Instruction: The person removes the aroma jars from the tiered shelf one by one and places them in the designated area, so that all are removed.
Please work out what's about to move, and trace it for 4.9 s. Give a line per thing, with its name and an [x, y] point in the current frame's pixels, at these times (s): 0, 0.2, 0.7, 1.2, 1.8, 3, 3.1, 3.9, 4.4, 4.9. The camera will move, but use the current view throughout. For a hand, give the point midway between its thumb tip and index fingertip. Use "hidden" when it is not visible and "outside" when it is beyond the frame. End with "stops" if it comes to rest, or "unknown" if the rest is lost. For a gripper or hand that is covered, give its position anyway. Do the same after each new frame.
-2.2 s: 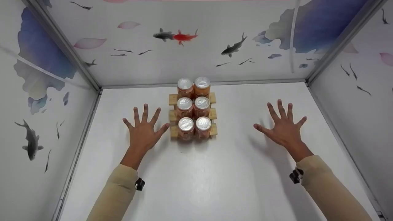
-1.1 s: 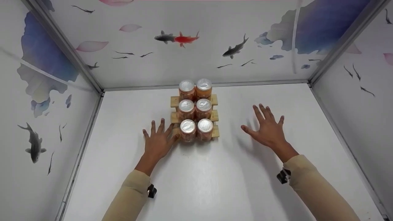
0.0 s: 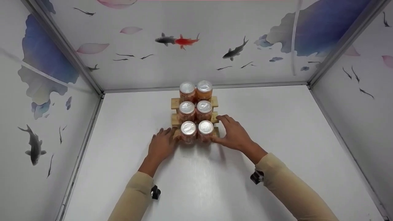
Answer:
orange can with silver lid: [206, 131] [206, 131] [205, 131] [207, 131] [222, 127] [234, 118] [234, 118] stops
right hand: [215, 128] [212, 129] [207, 129] [208, 130] [224, 125] [237, 116] [237, 116] [238, 115] [239, 115] [236, 111]

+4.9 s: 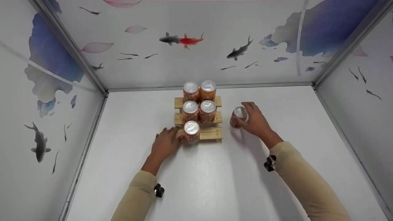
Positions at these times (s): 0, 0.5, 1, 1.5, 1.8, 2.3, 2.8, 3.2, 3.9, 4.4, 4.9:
orange can with silver lid: [208, 111] [208, 111] [208, 111] [208, 111] [208, 111] [208, 111] [208, 111] [211, 110] [220, 109] [228, 108] [235, 106]
right hand: [240, 112] [227, 113] [218, 116] [212, 112] [211, 111] [210, 110] [210, 110] [212, 109] [222, 108] [230, 106] [237, 104]

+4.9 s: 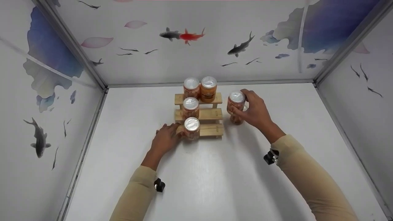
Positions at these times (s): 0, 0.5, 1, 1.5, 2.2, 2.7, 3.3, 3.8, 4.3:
orange can with silver lid: [236, 103] [242, 101] [249, 100] [256, 99] [259, 102] [257, 108] [256, 113] stops
right hand: [238, 101] [245, 99] [250, 98] [258, 97] [261, 100] [260, 106] [259, 111] stops

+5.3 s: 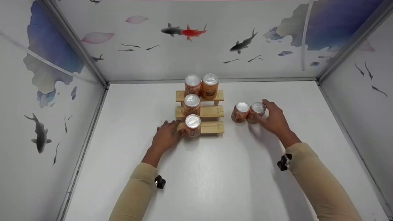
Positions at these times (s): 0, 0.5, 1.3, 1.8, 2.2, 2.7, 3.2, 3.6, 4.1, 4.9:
orange can with silver lid: [193, 125] [193, 125] [193, 125] [193, 125] [193, 125] [193, 125] [193, 125] [193, 125] [195, 125] [212, 121]
right hand: [261, 108] [253, 103] [226, 108] [211, 115] [203, 119] [197, 123] [196, 125] [196, 125] [198, 124] [214, 120]

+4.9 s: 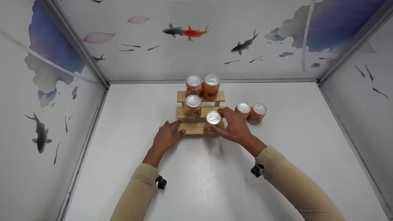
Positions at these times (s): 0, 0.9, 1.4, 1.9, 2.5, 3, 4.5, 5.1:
orange can with silver lid: [213, 122] [233, 121] [244, 121] [255, 121] [266, 123] [273, 121] [273, 114] [273, 114]
right hand: [216, 120] [236, 119] [247, 119] [258, 120] [269, 120] [276, 118] [277, 110] [257, 101]

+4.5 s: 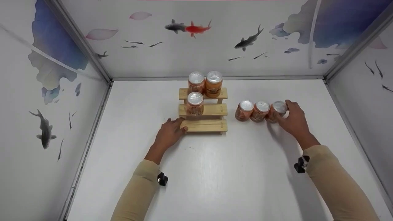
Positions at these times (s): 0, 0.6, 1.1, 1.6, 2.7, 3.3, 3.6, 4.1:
right hand: [281, 107] [260, 99] [234, 101] [214, 105] [200, 103] stops

